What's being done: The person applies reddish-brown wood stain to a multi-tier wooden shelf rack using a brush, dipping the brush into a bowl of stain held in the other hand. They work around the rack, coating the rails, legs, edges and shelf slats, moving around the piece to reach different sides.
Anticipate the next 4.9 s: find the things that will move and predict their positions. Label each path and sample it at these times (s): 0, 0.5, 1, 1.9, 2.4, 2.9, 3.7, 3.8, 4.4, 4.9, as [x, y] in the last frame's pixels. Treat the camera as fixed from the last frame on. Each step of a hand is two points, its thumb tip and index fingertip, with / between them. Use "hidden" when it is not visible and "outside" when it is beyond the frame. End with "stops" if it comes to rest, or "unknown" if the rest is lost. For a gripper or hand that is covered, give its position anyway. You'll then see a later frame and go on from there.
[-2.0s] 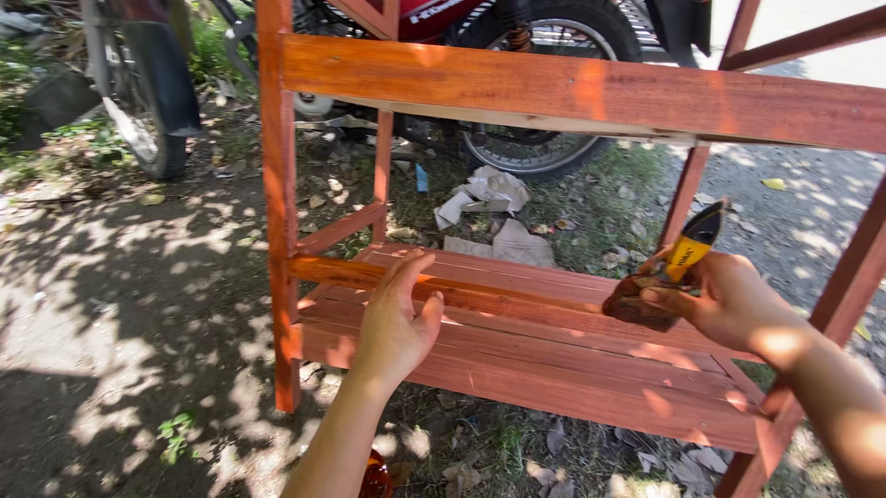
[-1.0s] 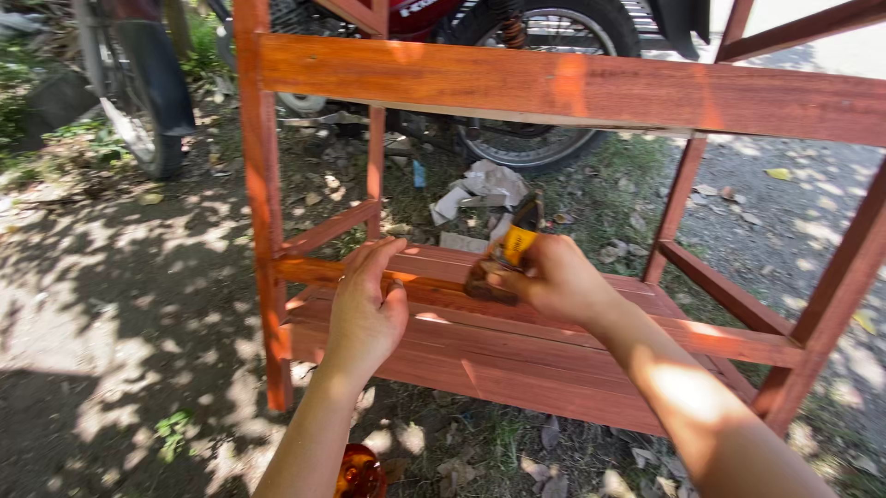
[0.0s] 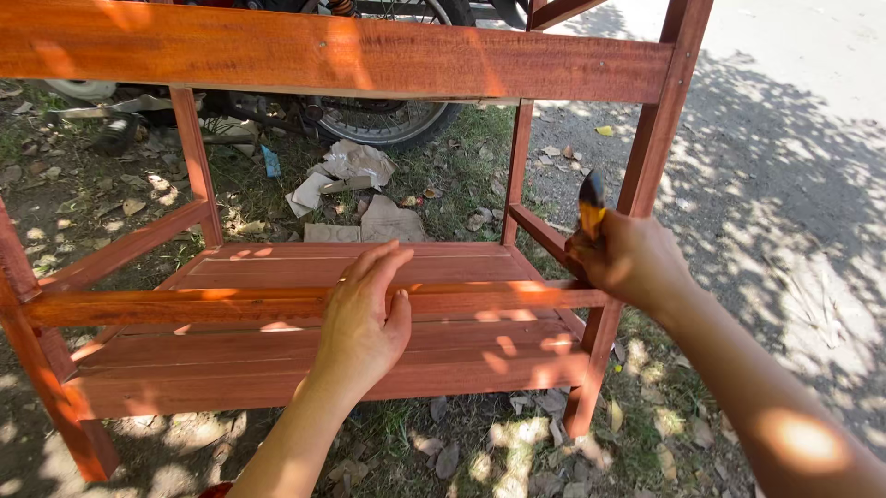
yellow and black handled brush with cloth-wrapped head: [590, 231] [472, 218] [582, 226] [193, 212] [159, 241] [265, 456] [281, 441] [290, 439] [285, 402] [174, 145]
left hand: [397, 294]/[404, 252] [402, 296]/[405, 247] [371, 305]/[369, 260] [63, 389]/[45, 325] [72, 427]/[45, 389] [144, 485]/[118, 460] [151, 482]/[122, 460] [151, 480]/[121, 458] [99, 420]/[77, 389] [10, 248]/outside
right hand: [568, 251]/[585, 251] [454, 230]/[468, 233] [563, 250]/[581, 241] [164, 220]/[201, 217] [106, 232]/[136, 226] [250, 467]/[259, 450] [268, 450]/[266, 443] [278, 442]/[266, 438] [253, 416]/[254, 376] [128, 92]/[144, 91]

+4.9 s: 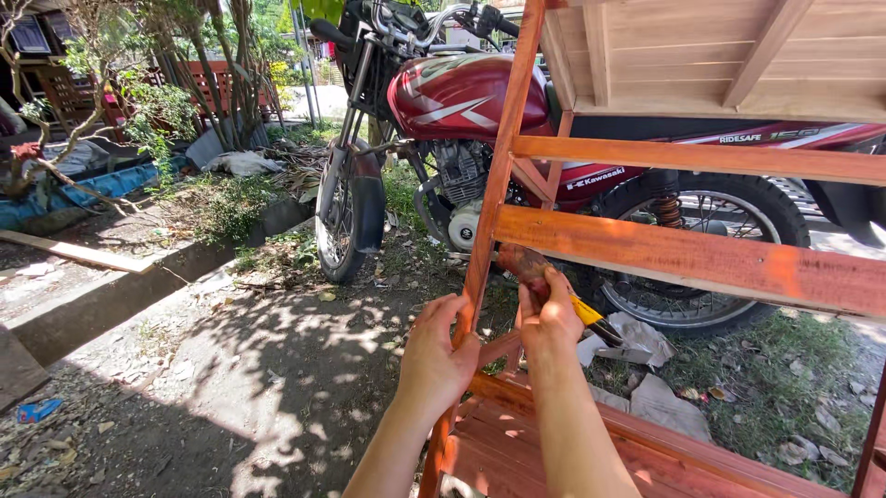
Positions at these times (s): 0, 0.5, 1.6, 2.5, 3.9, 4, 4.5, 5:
yellow and black handled brush with cloth-wrapped head: [559, 295] [534, 304] [540, 307] [531, 304] [820, 430] outside outside outside
left hand: [469, 335]/[461, 299] [459, 321]/[452, 290] [435, 358]/[432, 325] [434, 369]/[431, 338] [575, 375]/[570, 336] [656, 389]/[655, 345] outside outside
right hand: [550, 258]/[555, 258] [528, 268]/[533, 265] [529, 280]/[526, 285] [505, 302]/[515, 289] [786, 424]/[804, 399] outside outside outside

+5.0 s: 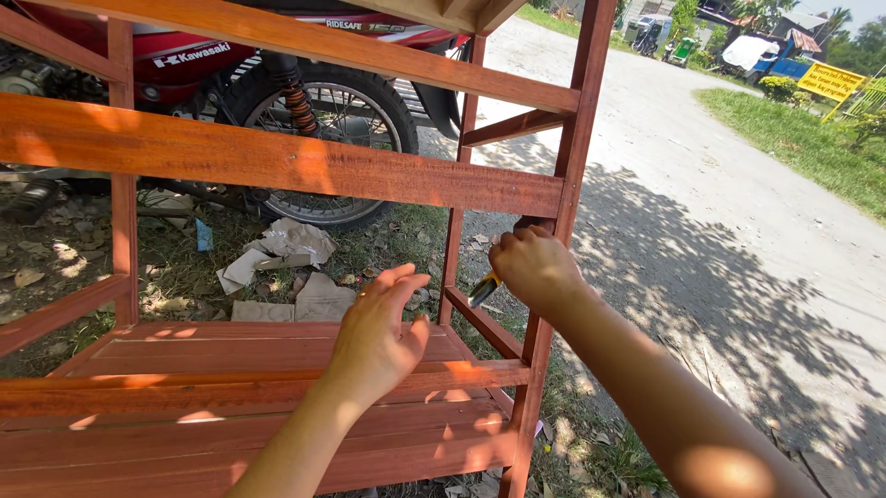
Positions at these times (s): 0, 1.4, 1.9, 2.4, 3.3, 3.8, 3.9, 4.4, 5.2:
yellow and black handled brush with cloth-wrapped head: [504, 263] [541, 266] [534, 331] [555, 269] [534, 282] [553, 317] [541, 320] [304, 281] [35, 362]
left hand: [421, 318]/[422, 279] [395, 341]/[393, 300] [392, 349]/[389, 308] [422, 350]/[423, 303] [414, 351]/[412, 309] [332, 371]/[329, 327] [315, 383]/[312, 343] [114, 442]/[95, 391] outside
right hand: [517, 273]/[511, 256] [526, 283]/[541, 294] [521, 335]/[536, 332] [544, 290]/[544, 279] [531, 278]/[521, 269] [528, 334]/[540, 322] [520, 327]/[537, 317] [275, 300]/[312, 297] outside

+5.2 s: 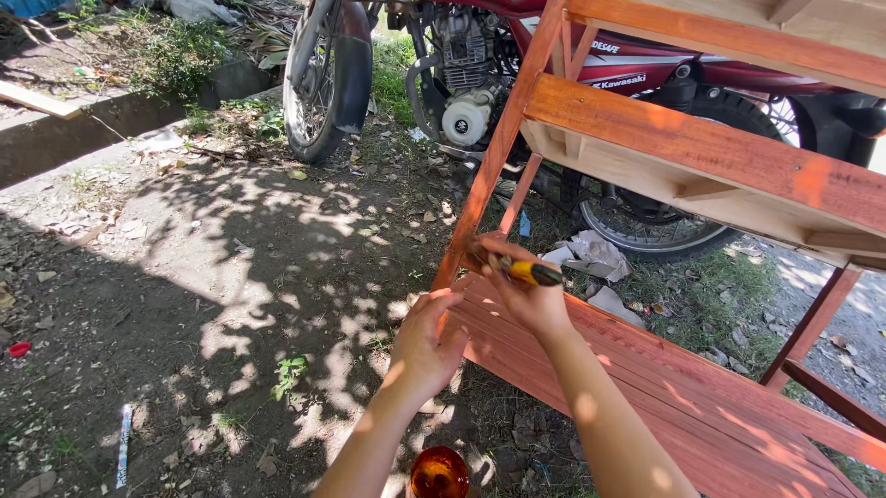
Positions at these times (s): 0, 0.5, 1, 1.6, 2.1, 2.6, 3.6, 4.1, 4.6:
yellow and black handled brush with cloth-wrapped head: [507, 264] [499, 298] [621, 362] outside outside [744, 475] [494, 375] [443, 459] [426, 482]
left hand: [459, 332]/[456, 298] [451, 326]/[447, 295] [489, 350]/[492, 313] [655, 412]/[665, 369] [672, 427]/[683, 387] [629, 395]/[638, 354] [402, 415]/[395, 377] [399, 475]/[398, 431] [392, 469]/[389, 431]
right hand: [480, 265]/[481, 242] [474, 287]/[491, 268] [593, 339]/[613, 324] [864, 482]/outside outside [745, 442]/[767, 435] [464, 374]/[473, 351] [429, 466]/[431, 452] outside/[427, 479]

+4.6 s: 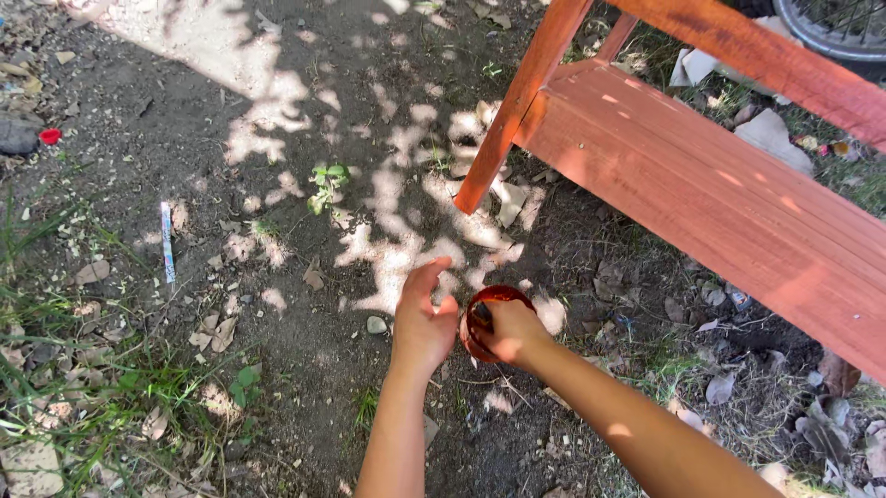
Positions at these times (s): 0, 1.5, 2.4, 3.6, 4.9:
yellow and black handled brush with cloth-wrapped head: [483, 318] [742, 306] outside outside [694, 274]
left hand: [448, 302]/[447, 263] [552, 311]/[555, 264] [730, 378]/[770, 323] [732, 388]/[775, 334] [490, 226]/[483, 172]
right hand: [476, 333]/[484, 315] [698, 272]/[750, 248] outside outside [665, 228]/[709, 198]

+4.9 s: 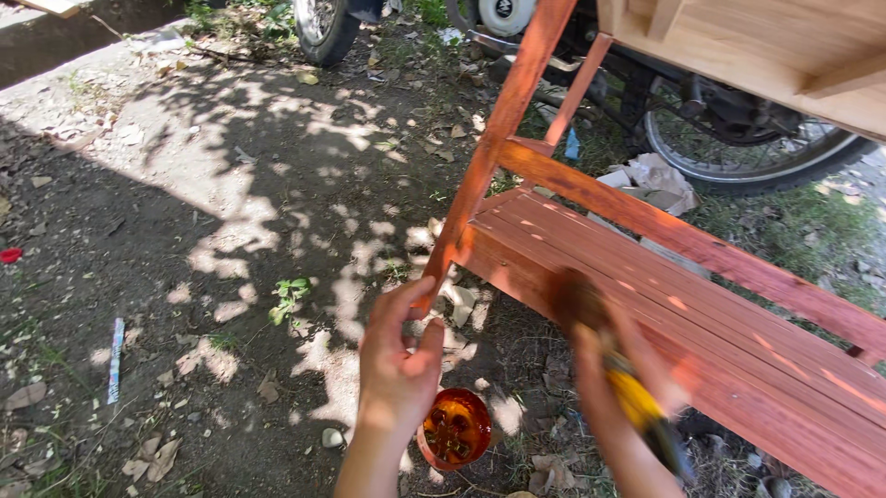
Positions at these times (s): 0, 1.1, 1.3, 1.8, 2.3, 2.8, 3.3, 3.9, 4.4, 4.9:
yellow and black handled brush with cloth-wrapped head: [615, 367] [549, 364] [500, 329] [578, 419] [636, 429] [664, 471] outside [845, 464] [718, 201] [690, 319]
left hand: [437, 331]/[430, 284] [458, 334]/[455, 293] [444, 332]/[438, 286] [468, 331]/[464, 291] [467, 338]/[465, 298] [509, 360]/[513, 319] [491, 326]/[496, 281] [622, 341]/[647, 296] [551, 226]/[568, 202] [502, 263]/[524, 257]
right hand: [586, 327]/[614, 301] [530, 329]/[543, 301] [487, 311]/[497, 284] [569, 390]/[564, 365] [625, 392]/[646, 369] [637, 419]/[665, 400] outside/[818, 491] [773, 404]/[818, 375] [710, 189]/[716, 177] [685, 305]/[702, 277]

